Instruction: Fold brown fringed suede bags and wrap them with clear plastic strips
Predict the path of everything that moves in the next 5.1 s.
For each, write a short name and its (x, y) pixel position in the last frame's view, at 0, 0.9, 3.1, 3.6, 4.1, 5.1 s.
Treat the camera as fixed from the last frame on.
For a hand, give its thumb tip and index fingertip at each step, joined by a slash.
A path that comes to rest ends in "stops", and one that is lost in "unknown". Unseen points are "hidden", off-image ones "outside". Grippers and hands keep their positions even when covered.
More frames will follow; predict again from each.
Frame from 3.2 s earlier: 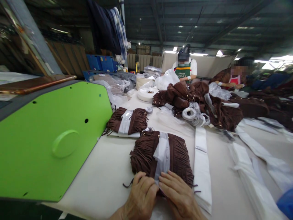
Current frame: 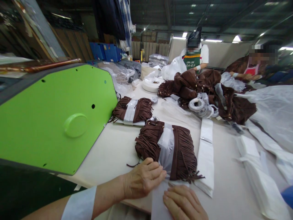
brown fringed suede bag: (167, 150) (166, 145) hidden (161, 147) (165, 148) (163, 149)
clear plastic strip: (159, 197) (167, 151) hidden (165, 150) stops
left hand: (161, 179)/(166, 174) (165, 172)/(167, 166) unknown

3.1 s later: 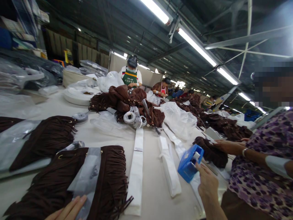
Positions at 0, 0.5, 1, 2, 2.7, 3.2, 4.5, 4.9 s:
brown fringed suede bag: hidden (74, 194) (80, 192) (78, 194) (74, 190) (76, 194) (79, 197) (78, 195)
clear plastic strip: hidden (81, 196) (84, 195) (83, 192) (74, 192) (72, 212) (76, 213) (76, 208)
right hand: (194, 164)/(196, 166) (185, 175)/(186, 178) (109, 207)/(110, 219) (88, 177)/(88, 167) (78, 215)/(61, 217) (92, 190)/(96, 183) (87, 187)/(95, 182) (90, 182)/(99, 178)

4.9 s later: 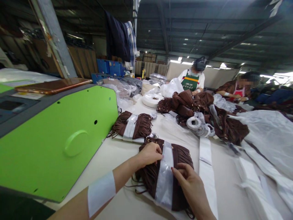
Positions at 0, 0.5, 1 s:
left hand: (160, 158)/(161, 157) (156, 176)/(159, 173) (143, 142)/(148, 136)

